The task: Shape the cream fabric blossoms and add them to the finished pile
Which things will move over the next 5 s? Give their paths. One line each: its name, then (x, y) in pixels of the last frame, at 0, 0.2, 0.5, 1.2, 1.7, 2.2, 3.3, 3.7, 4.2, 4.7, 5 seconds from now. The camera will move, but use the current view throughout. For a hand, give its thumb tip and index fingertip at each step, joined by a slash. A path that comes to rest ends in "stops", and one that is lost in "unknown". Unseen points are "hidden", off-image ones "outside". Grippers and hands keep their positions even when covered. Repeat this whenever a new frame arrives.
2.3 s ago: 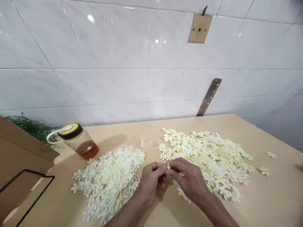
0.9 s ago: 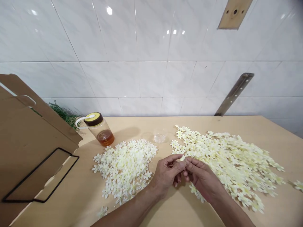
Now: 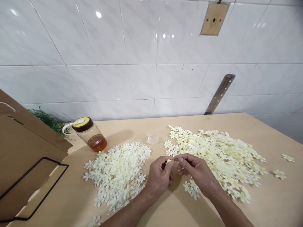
small stack of cream fabric blossoms: (169, 161) (170, 162) (172, 170) (178, 171) (179, 171) (179, 171) (169, 162) (169, 158) (172, 158) (168, 163) (164, 168)
left hand: (174, 161)/(177, 161) (176, 162)/(176, 160) (181, 169)/(182, 180) (179, 175)/(179, 169) (176, 174)/(180, 167) (176, 175)/(181, 168) (172, 165)/(170, 160) (174, 163)/(169, 158) (175, 162)/(177, 155) (171, 164)/(171, 166) (165, 168)/(167, 172)
right hand: (180, 159)/(175, 159) (180, 159)/(175, 159) (181, 159)/(177, 159) (153, 143)/(154, 141) (158, 143)/(157, 142) (155, 148)/(158, 144) (173, 130)/(174, 130) (176, 157)/(175, 155) (177, 160)/(174, 159) (172, 165)/(169, 162) (168, 169)/(165, 171)

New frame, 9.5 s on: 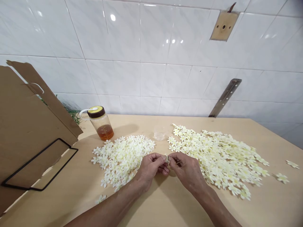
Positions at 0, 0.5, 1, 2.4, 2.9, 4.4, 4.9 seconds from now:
right hand: (172, 159)/(169, 161) (170, 159)/(167, 161) (170, 159)/(168, 163) (171, 159)/(169, 162) (177, 152)/(180, 157) (170, 155)/(168, 156) (169, 156)/(171, 161)

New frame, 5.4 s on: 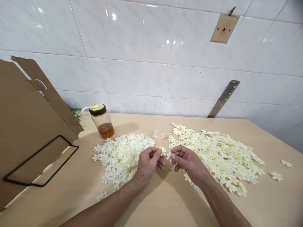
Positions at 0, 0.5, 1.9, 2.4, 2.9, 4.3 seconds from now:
left hand: (163, 150)/(162, 154) (162, 149)/(161, 154) (167, 153)/(167, 159) (166, 153)/(168, 161) (167, 154)/(168, 160) (165, 152)/(166, 158)
right hand: (173, 156)/(173, 153) (176, 152)/(173, 153) (170, 156)/(167, 158) (172, 157)/(167, 159) (172, 156)/(169, 158) (171, 156)/(167, 156)

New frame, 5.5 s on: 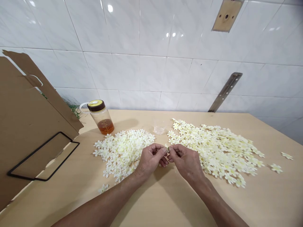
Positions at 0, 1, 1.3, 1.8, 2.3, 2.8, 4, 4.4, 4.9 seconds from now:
small stack of cream fabric blossoms: (167, 148) (161, 144) (165, 146) (165, 148) (166, 149) (165, 147) (163, 147) (165, 149) (169, 148)
left hand: (168, 149)/(167, 152) (161, 147)/(160, 147) (165, 150)/(164, 151) (167, 150)/(166, 152) (167, 151)/(166, 152) (164, 150)/(162, 150) (163, 149)/(162, 150) (167, 154)/(169, 145) (166, 149)/(166, 152)

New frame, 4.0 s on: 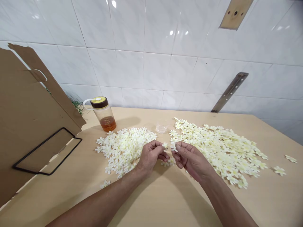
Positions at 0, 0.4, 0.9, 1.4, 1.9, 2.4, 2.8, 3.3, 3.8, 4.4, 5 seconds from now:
small stack of cream fabric blossoms: (166, 146) (168, 148) (172, 147) stops
left hand: (166, 148)/(165, 149) (170, 153)/(171, 144) (169, 148)/(168, 151) (172, 149)/(171, 151) (173, 151)/(171, 151) (171, 149)/(171, 149) stops

